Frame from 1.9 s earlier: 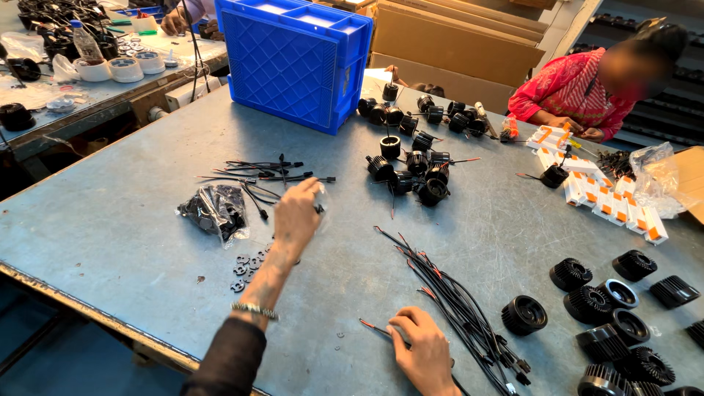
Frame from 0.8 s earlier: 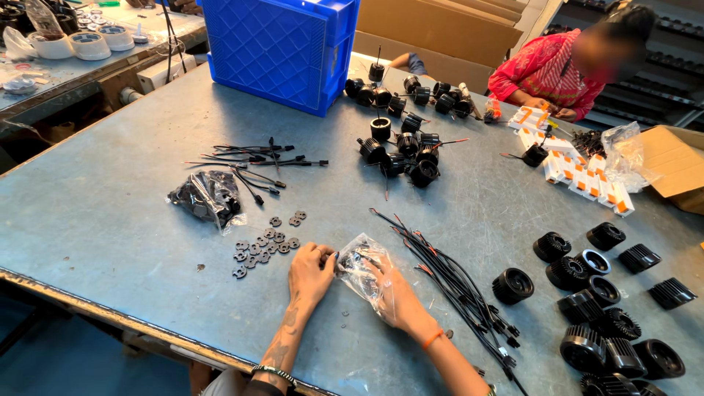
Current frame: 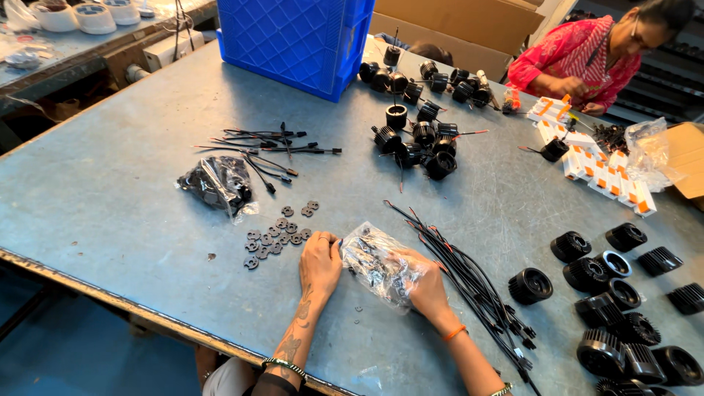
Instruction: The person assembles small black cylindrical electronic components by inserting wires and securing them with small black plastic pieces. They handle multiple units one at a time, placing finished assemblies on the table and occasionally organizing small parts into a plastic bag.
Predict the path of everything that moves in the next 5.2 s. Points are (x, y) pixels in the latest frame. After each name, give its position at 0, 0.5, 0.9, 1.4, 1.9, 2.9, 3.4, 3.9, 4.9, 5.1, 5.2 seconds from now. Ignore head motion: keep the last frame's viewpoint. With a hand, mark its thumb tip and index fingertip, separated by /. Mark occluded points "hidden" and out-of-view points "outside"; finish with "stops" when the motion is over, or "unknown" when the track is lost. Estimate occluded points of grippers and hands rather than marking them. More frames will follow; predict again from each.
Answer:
clear plastic bag of tiny black parts: (376, 264) (372, 258) (374, 259) (370, 255) (370, 249) (365, 248) (357, 241) stops
left hand: (336, 242)/(335, 244) (329, 239)/(328, 239) (345, 245)/(344, 236) (355, 262)/(364, 247) (339, 251)/(346, 234) (383, 278)/(386, 268) (361, 286)/(368, 267) (371, 282)/(374, 264) (355, 277)/(358, 257) stops
right hand: (403, 277)/(389, 256) (387, 279)/(375, 270) (406, 275)/(396, 255) (394, 280)/(391, 261) (400, 281)/(399, 275) (399, 288)/(396, 279) (401, 283)/(389, 262) (373, 275)/(365, 262) (393, 274)/(375, 253) (381, 272)/(364, 253) (382, 273)/(368, 259)

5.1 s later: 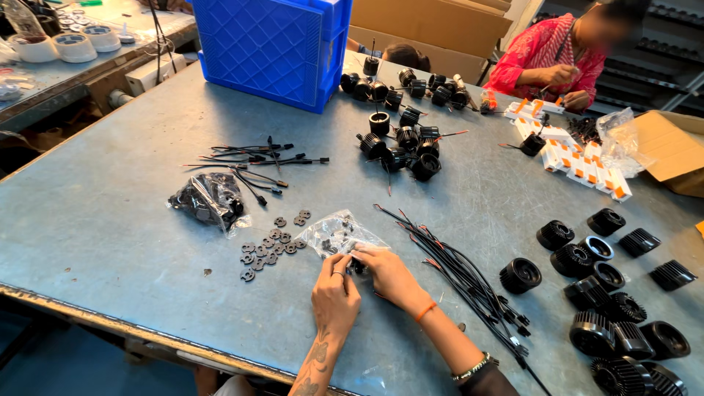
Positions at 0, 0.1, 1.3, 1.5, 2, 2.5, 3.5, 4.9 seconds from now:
right hand: (372, 269)/(354, 251) (373, 270)/(358, 257) (373, 270)/(375, 263) (376, 272)/(376, 264) (374, 268)/(374, 260) (373, 267)/(364, 258) (419, 280)/(416, 273) (368, 270)/(365, 263)

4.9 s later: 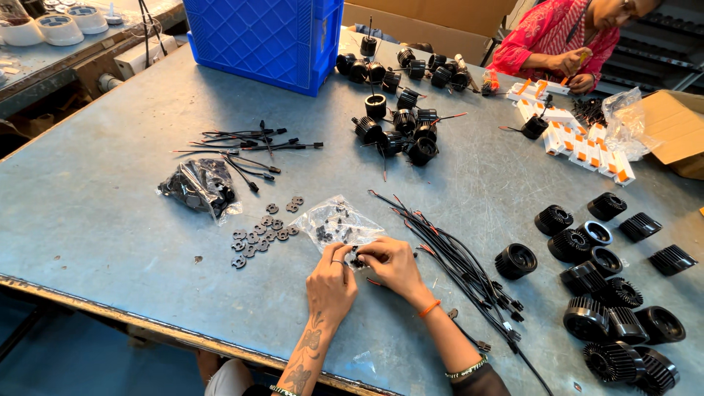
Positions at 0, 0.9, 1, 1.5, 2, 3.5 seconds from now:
left hand: (344, 266)/(348, 247) (345, 267)/(349, 247) (345, 268)/(348, 248) (345, 267)/(348, 246) (345, 268)/(349, 247) (351, 271)/(352, 269)
right hand: (362, 257)/(359, 250) (379, 243)/(373, 243) (369, 247)/(365, 248) (354, 260)/(356, 254) (406, 256)/(401, 252) (353, 234)/(346, 223)

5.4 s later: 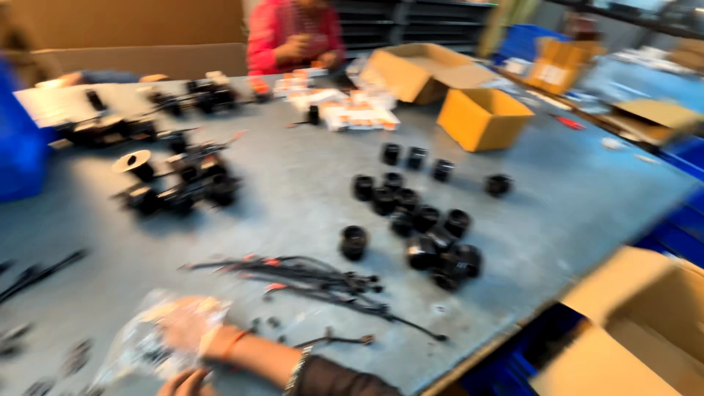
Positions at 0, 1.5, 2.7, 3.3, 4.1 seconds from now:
clear plastic bag of tiny black parts: (154, 339) (162, 333) (167, 327) (162, 329) (170, 330)
right hand: (159, 334)/(162, 328) (159, 338)/(163, 327) (175, 303)/(170, 310) (160, 340)/(162, 332) (176, 358)/(171, 350)

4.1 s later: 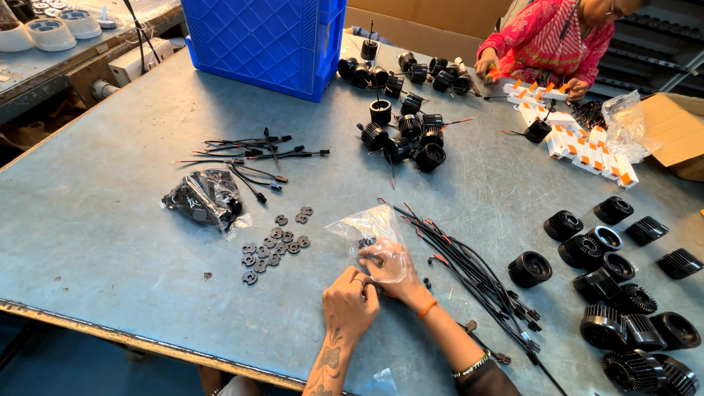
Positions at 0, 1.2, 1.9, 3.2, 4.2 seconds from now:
clear plastic bag of tiny black parts: (371, 240) (373, 239) (376, 244) (380, 244) (388, 238)
left hand: (366, 284)/(368, 284) (371, 287)/(373, 285) (371, 285)/(374, 281) (370, 284)/(376, 278) (370, 238)/(371, 226)
right hand: (363, 262)/(361, 254) (366, 258)/(369, 250) (401, 271)/(393, 277) (461, 274)/(451, 263) (453, 269)/(452, 266)

